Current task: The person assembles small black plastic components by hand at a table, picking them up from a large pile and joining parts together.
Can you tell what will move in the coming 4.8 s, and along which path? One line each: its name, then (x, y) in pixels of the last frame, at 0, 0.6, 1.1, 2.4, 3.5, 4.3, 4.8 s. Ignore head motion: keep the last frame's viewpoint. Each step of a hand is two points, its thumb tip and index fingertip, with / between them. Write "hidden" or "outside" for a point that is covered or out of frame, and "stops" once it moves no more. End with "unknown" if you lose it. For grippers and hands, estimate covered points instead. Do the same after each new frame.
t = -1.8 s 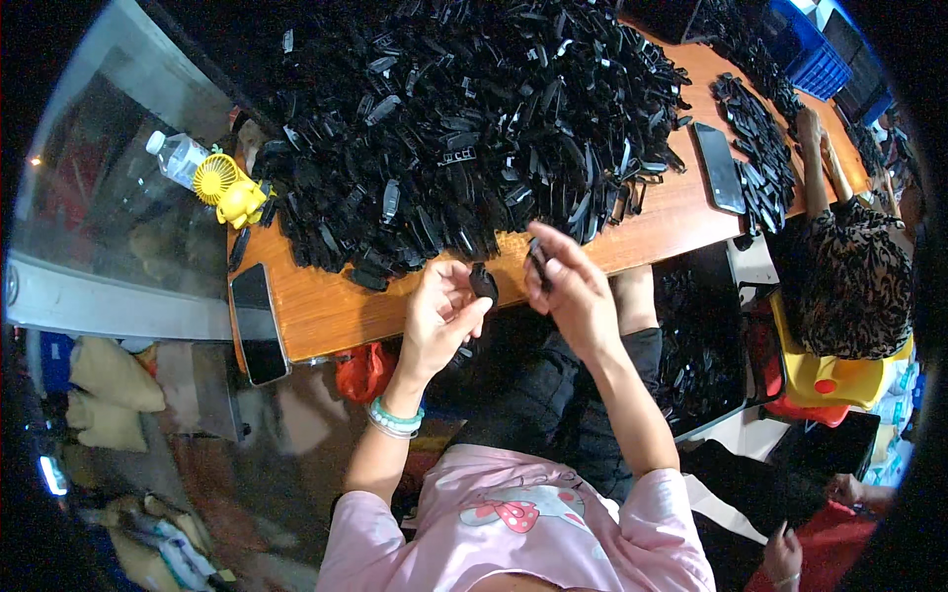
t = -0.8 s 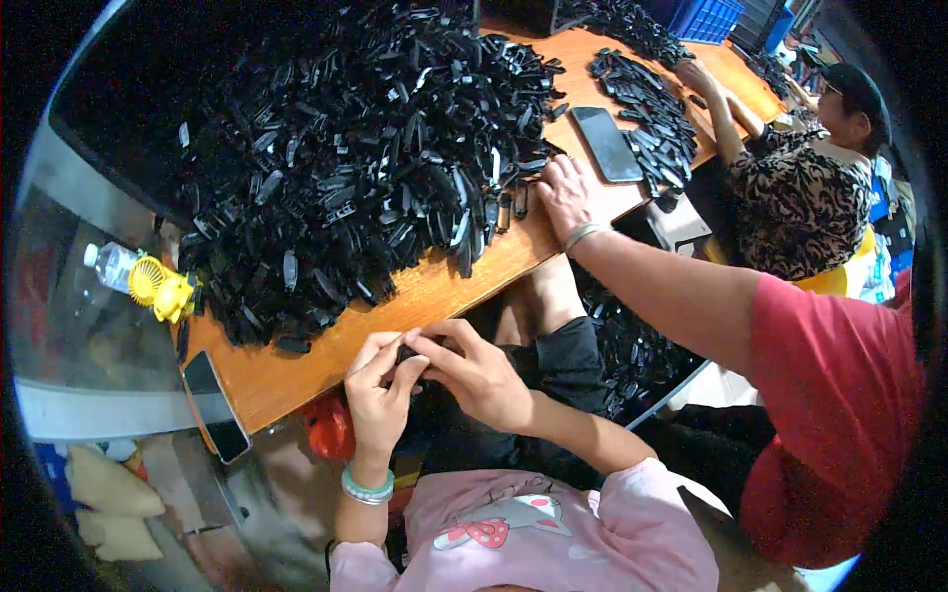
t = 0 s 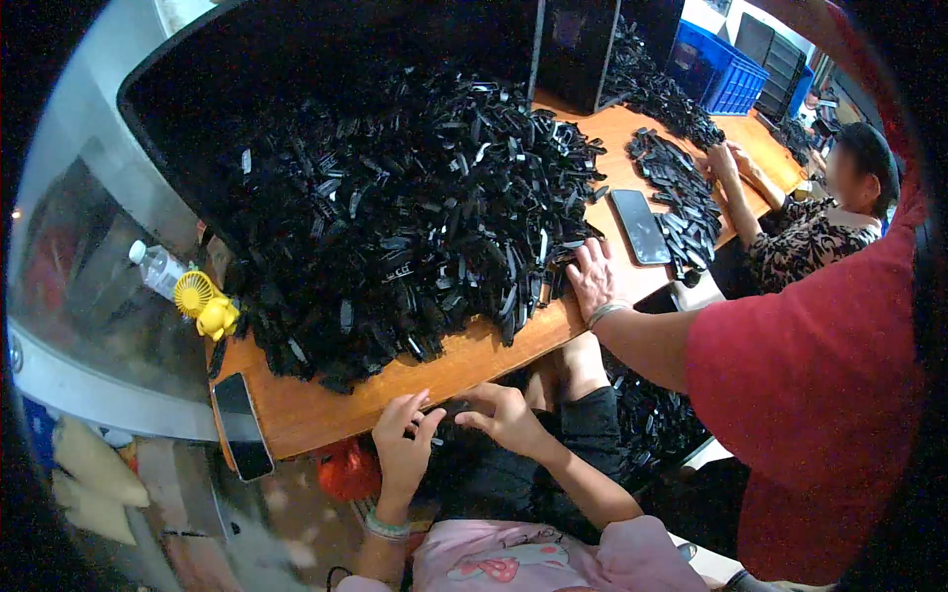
black plastic frame: hidden hidden hidden (478, 389) (467, 409) hidden hidden
left hand: (435, 407)/(430, 391) (408, 322)/(409, 306) (406, 303)/(404, 300) (450, 409)/(450, 393) (447, 407)/(459, 391) (431, 313)/(415, 306) (463, 384)/(461, 354)
right hand: (457, 411)/(454, 391) (470, 312)/(468, 310) (436, 232)/(418, 219) (480, 396)/(471, 372) (472, 411)/(473, 393) (502, 243)/(511, 240) (503, 362)/(498, 339)

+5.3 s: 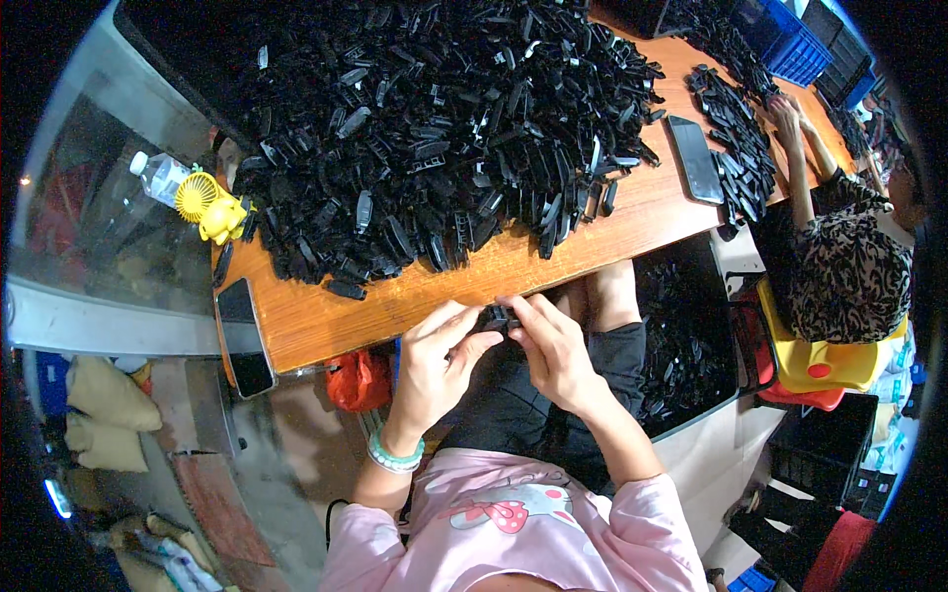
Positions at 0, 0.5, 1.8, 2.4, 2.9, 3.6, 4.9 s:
black plastic cover: hidden hidden (495, 288) (505, 310) (500, 307) hidden hidden
black plastic frame: hidden hidden (561, 197) (522, 312) (504, 313) hidden hidden
left hand: (493, 331)/(483, 305) (481, 331)/(486, 308) (491, 297)/(487, 271) (511, 317)/(495, 289) (492, 311)/(486, 285) (484, 238)/(473, 219) (474, 290)/(501, 272)
right hand: (509, 333)/(501, 293) (497, 342)/(505, 302) (569, 201)/(555, 178) (526, 332)/(523, 285) (510, 328)/(513, 281) (525, 193)/(530, 180) (513, 294)/(522, 247)

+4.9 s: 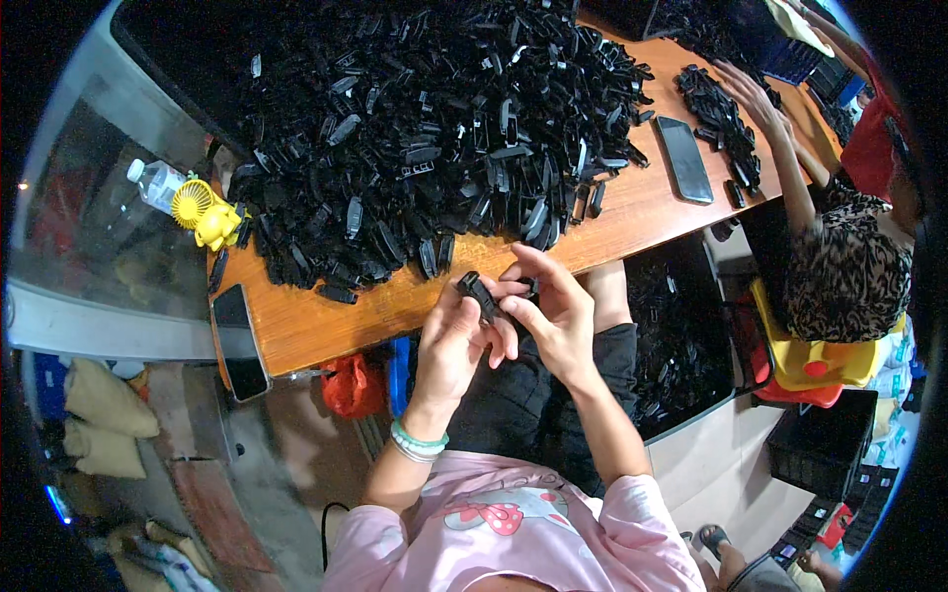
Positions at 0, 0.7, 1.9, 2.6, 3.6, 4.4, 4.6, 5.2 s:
black plastic cover: (478, 295) (486, 323) hidden hidden hidden hidden hidden hidden
black plastic frame: (526, 289) (511, 324) hidden hidden hidden hidden hidden hidden
black plastic cover: hidden hidden hidden hidden (478, 291) (501, 318) hidden hidden
black plastic frame: hidden hidden hidden (520, 154) (497, 290) (504, 326) hidden hidden
left hand: (462, 293)/(490, 275) (486, 334)/(479, 302) (451, 261)/(440, 244) (467, 256)/(450, 239) (480, 299)/(470, 277) (483, 308)/(489, 294) (448, 248)/(432, 246) (441, 252)/(431, 246)
right hand: (502, 297)/(510, 250) (509, 339)/(501, 295) (507, 290)/(502, 270) (519, 153)/(525, 148) (502, 306)/(493, 268) (503, 327)/(506, 310) (492, 305)/(490, 285) (475, 167)/(488, 163)

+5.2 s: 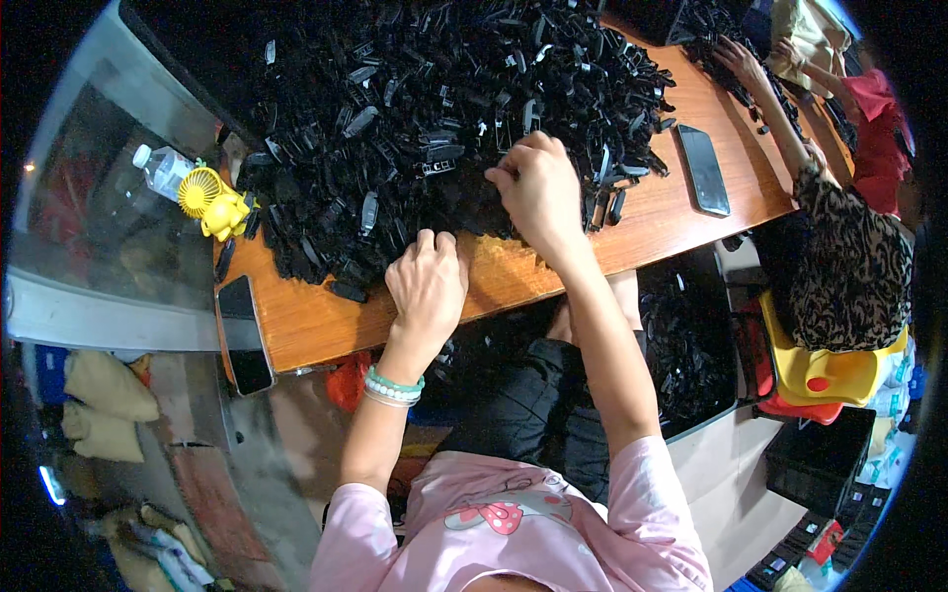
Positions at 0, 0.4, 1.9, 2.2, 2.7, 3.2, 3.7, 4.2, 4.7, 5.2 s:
black plastic cover: hidden (499, 280) (516, 348) hidden hidden hidden hidden hidden hidden hidden
black plastic frame: hidden (550, 274) (519, 353) hidden hidden hidden hidden hidden hidden hidden
black plastic cover: hidden (428, 274) (428, 274) (427, 272) (461, 280) (499, 322) (500, 332) (504, 330) (522, 333) hidden
black plastic frame: hidden hidden hidden hidden hidden (545, 304) (523, 333) (520, 330) (524, 337) hidden
left hand: (458, 252)/(448, 246) (494, 292)/(489, 280) (501, 343)/(499, 318) (427, 285)/(417, 263) (468, 287)/(456, 255) (509, 333)/(502, 305) (500, 346)/(495, 315) (506, 335)/(496, 309) (511, 335)/(522, 315) (538, 218)/(525, 211)
right hand: (496, 168)/(511, 164) (546, 280)/(544, 252) (521, 352)/(523, 331) (580, 233)/(578, 223) (555, 177)/(563, 171) (535, 317)/(531, 275) (530, 347)/(516, 310) (527, 342)/(519, 302) (525, 343)/(532, 322) (620, 203)/(630, 206)

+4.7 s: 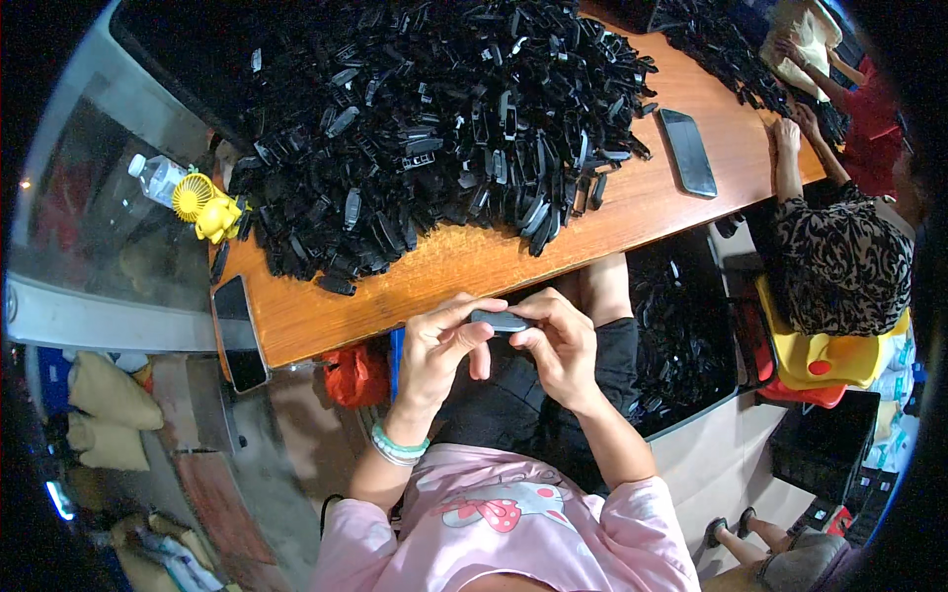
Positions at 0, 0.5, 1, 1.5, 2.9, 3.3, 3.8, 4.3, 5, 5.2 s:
black plastic cover: hidden hidden (463, 247) (497, 315) hidden hidden hidden hidden hidden hidden
black plastic frame: (598, 189) (602, 189) (625, 213) (527, 321) hidden hidden hidden hidden hidden hidden
black plastic cover: hidden hidden hidden hidden hidden (463, 226) (507, 288) (506, 305) hidden hidden
black plastic frame: hidden hidden (586, 196) (586, 196) (586, 196) (596, 211) (538, 291) (519, 306) hidden hidden
left hand: (489, 321)/(500, 302) (515, 207)/(502, 200) (469, 246)/(464, 237) (498, 327)/(496, 294) (468, 200)/(454, 196) (465, 222)/(452, 228) (503, 299)/(503, 272) (512, 311)/(501, 294) (474, 223)/(461, 207) (477, 199)/(460, 177)
right hand: (505, 330)/(511, 308) (600, 188)/(610, 191) (625, 215)/(639, 189) (522, 334)/(516, 290) (583, 234)/(578, 219) (611, 208)/(605, 190) (540, 295)/(538, 260) (523, 324)/(515, 283) (505, 317)/(505, 303) (591, 200)/(588, 184)

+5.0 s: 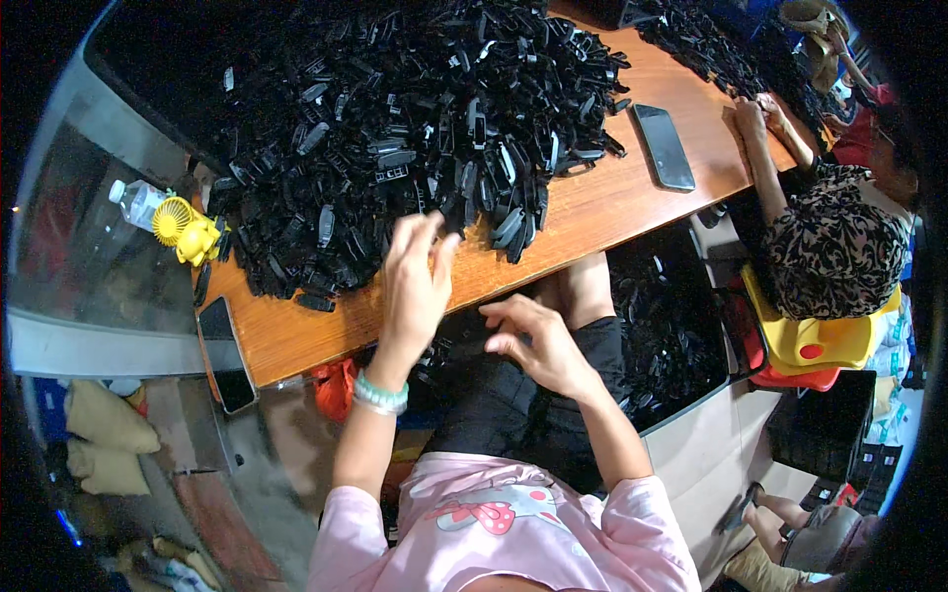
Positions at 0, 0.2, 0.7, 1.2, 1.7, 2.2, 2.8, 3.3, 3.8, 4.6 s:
black plastic cover: hidden hidden (408, 214) (452, 283) (506, 310) (505, 330) (513, 321) hidden hidden hidden
black plastic frame: hidden hidden (557, 172) (597, 191) (540, 311) (520, 333) (519, 326) hidden hidden hidden
black plastic frame: hidden hidden hidden (582, 179) (582, 179) (582, 179) (582, 179) (572, 181) (563, 182) (520, 279)
left hand: (453, 233)/(440, 216) (457, 207)/(439, 186) (416, 216)/(402, 199) (460, 284)/(458, 260) (508, 322)/(504, 294) (507, 337)/(497, 316) (507, 326)/(514, 308) (472, 176)/(458, 171) (435, 178)/(431, 173) (482, 295)/(482, 268)
right hand: (488, 326)/(488, 312) (572, 202)/(568, 186) (567, 178)/(569, 165) (579, 182)/(600, 155) (551, 312)/(536, 274) (523, 346)/(517, 310) (521, 332)/(525, 310) (560, 187)/(554, 168) (555, 190)/(558, 176) (518, 290)/(510, 252)

